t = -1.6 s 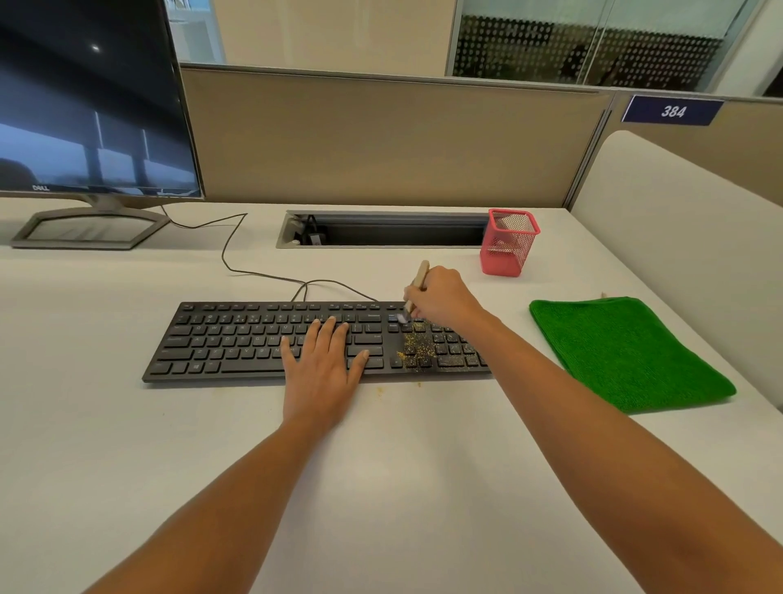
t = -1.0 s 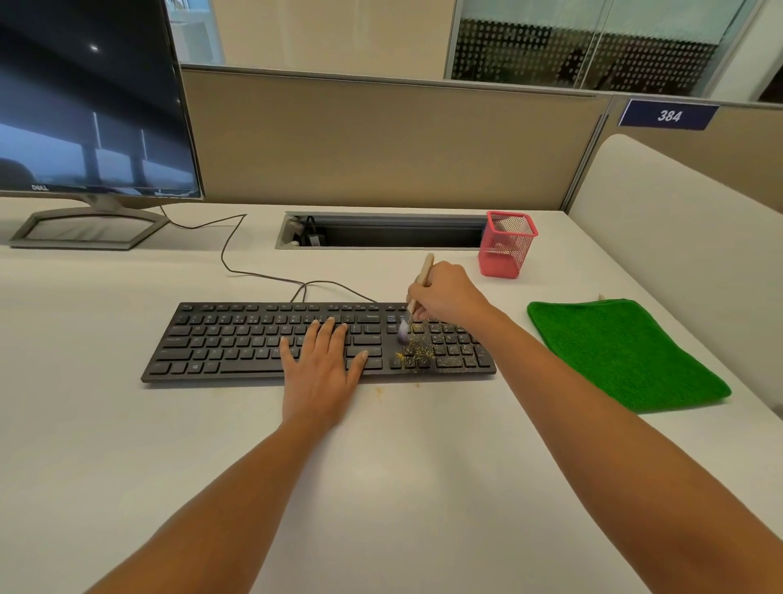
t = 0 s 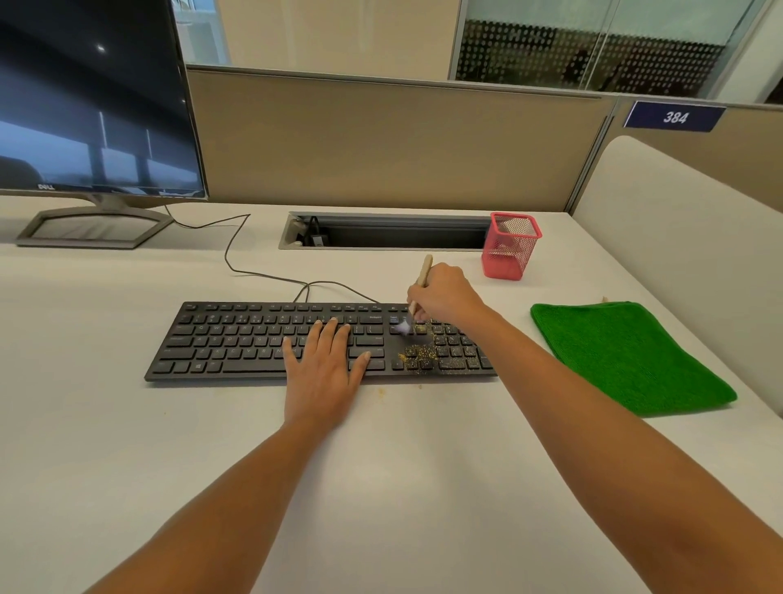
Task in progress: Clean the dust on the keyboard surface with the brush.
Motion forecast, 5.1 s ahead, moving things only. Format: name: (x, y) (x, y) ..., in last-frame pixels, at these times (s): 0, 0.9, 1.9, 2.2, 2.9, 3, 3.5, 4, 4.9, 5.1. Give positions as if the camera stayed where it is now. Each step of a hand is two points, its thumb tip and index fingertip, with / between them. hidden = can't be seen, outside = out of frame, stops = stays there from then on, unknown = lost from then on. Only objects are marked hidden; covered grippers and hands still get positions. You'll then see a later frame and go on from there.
small wooden-handled brush: (417, 294) (405, 299) (427, 299) (427, 292) (427, 297) (421, 288) (427, 275) (430, 277) (435, 292) (439, 283)
right hand: (407, 287)/(412, 292) (396, 293)/(400, 301) (418, 287)/(423, 295) (418, 282)/(423, 291) (417, 294)/(429, 297) (412, 279)/(423, 290) (421, 266)/(424, 275) (422, 268)/(425, 277) (427, 286)/(431, 292) (430, 274)/(435, 281)

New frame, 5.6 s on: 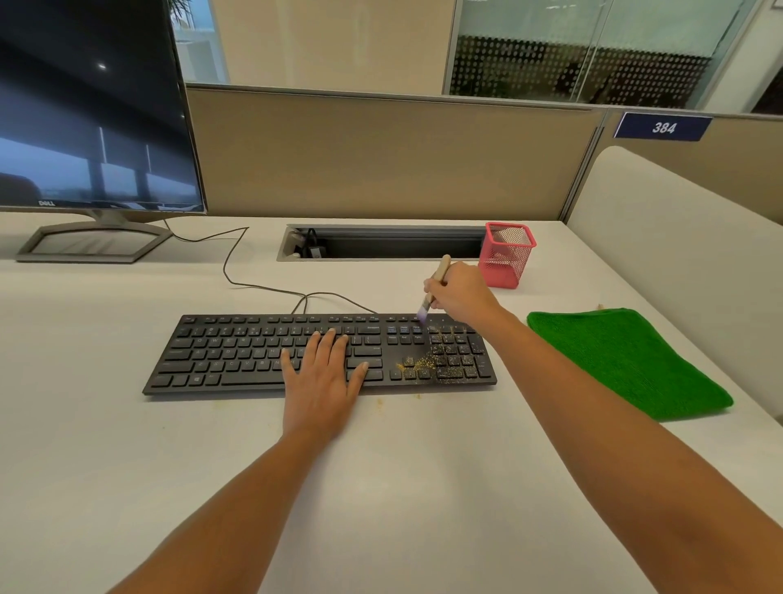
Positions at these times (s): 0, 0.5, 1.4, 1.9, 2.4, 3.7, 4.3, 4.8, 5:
small wooden-handled brush: (434, 288) (438, 290) (434, 303) (425, 303) (432, 300) (451, 337) (451, 339) (458, 349) (464, 346)
right hand: (427, 278)/(432, 286) (432, 280)/(438, 291) (427, 291)/(431, 302) (415, 290)/(419, 300) (423, 291)/(426, 301) (442, 328)/(442, 345) (444, 323)/(444, 343) (454, 331)/(449, 355) (460, 330)/(455, 351)

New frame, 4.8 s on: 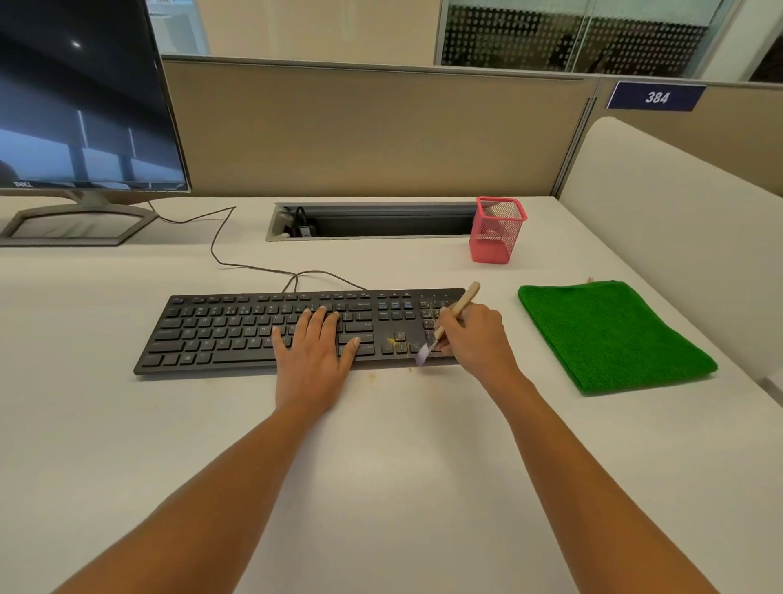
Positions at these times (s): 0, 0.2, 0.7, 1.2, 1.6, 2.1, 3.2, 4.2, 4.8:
small wooden-handled brush: (448, 322) (454, 318) (453, 329) (466, 313) (450, 314) (446, 318) (426, 320) (419, 305) (430, 309)
right hand: (444, 304)/(440, 328) (450, 303)/(445, 324) (453, 310)/(448, 335) (465, 296)/(453, 319) (448, 297)/(435, 316) (446, 301)/(435, 323) (419, 300)/(413, 325) (410, 289)/(408, 312) (424, 292)/(417, 312)

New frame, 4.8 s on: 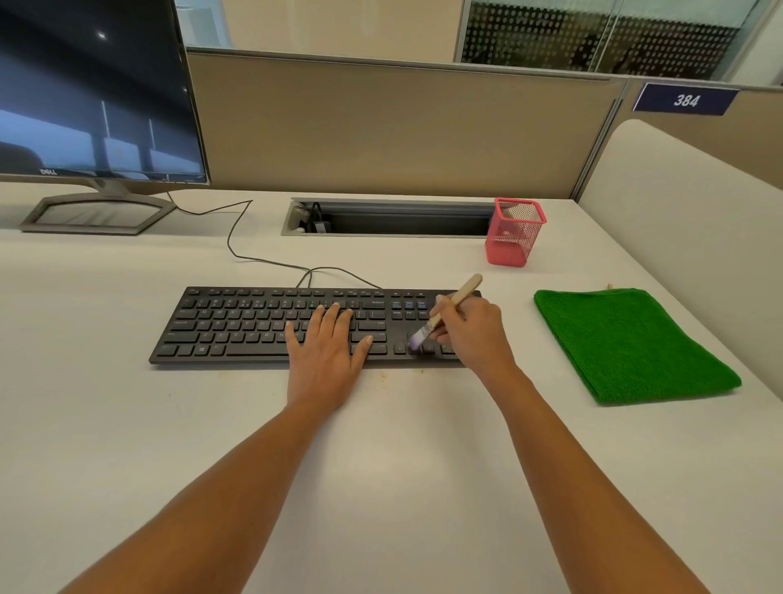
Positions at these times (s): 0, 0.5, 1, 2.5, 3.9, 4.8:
small wooden-handled brush: (445, 311) (449, 306) (442, 303) (422, 318) (435, 315) (418, 315)
right hand: (440, 293)/(431, 313) (439, 289)/(435, 306) (437, 284)/(431, 302) (418, 299)/(408, 323) (429, 298)/(424, 321) (410, 301)/(412, 322)

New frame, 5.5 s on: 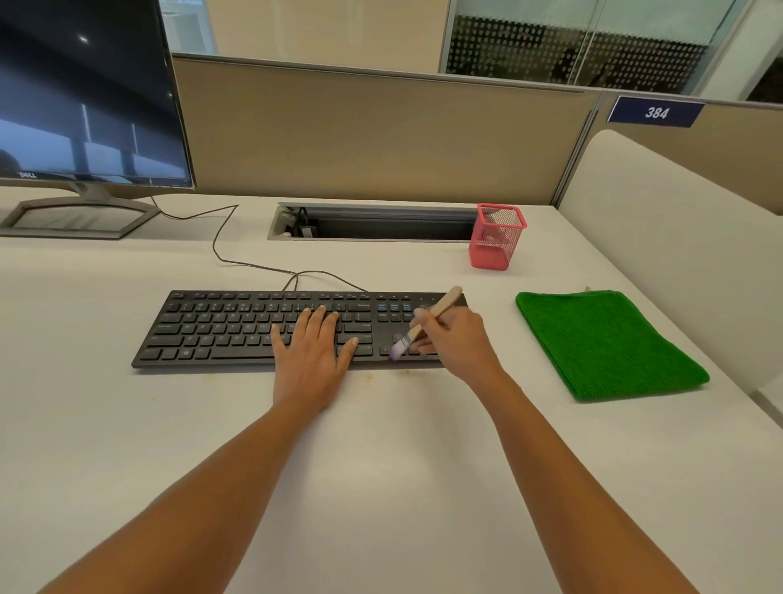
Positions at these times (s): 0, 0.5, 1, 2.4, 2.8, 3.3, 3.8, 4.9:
small wooden-handled brush: (426, 322) (445, 332) (467, 286) (440, 280) (444, 272) (434, 278) (441, 271) (458, 271)
left hand: (351, 336)/(332, 309) (352, 335)/(333, 308) (420, 335)/(396, 303) (424, 329)/(394, 312) (426, 330)/(395, 309) (424, 331)/(394, 312) stops
right hand: (421, 307)/(413, 327) (440, 316)/(433, 336) (460, 272)/(458, 280) (433, 275)/(440, 275) (434, 267)/(442, 273) (424, 275)/(429, 278) (433, 260)/(441, 264) (454, 263)/(458, 270)

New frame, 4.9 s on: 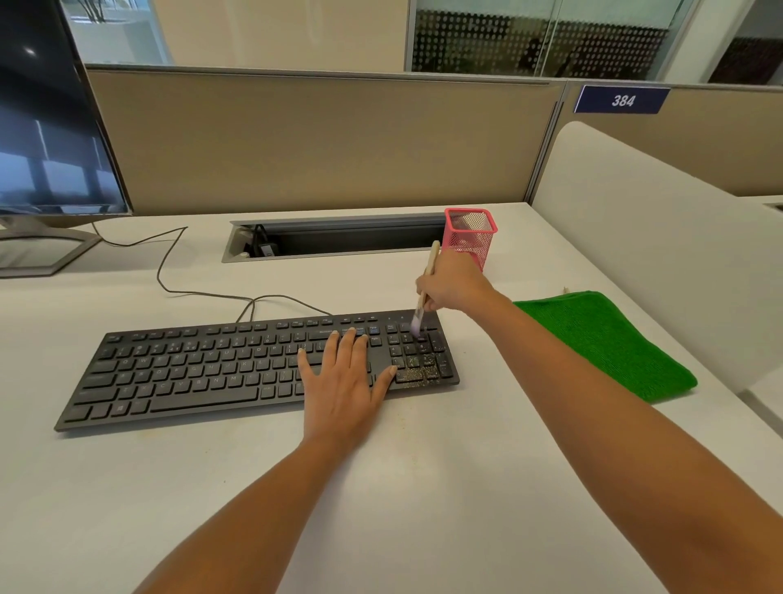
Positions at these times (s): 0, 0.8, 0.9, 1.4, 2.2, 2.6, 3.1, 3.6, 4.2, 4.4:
small wooden-handled brush: (426, 287) (441, 293) (441, 309) (443, 298) (470, 324) (467, 307) (465, 282) (458, 299) (395, 299) (415, 302)
right hand: (420, 279)/(426, 286) (432, 287)/(437, 297) (438, 302)/(439, 317) (435, 295)/(436, 306) (466, 316)/(465, 334) (462, 304)/(457, 320) (458, 274)/(455, 286) (448, 294)/(450, 307) (386, 300)/(383, 298) (404, 306)/(404, 304)

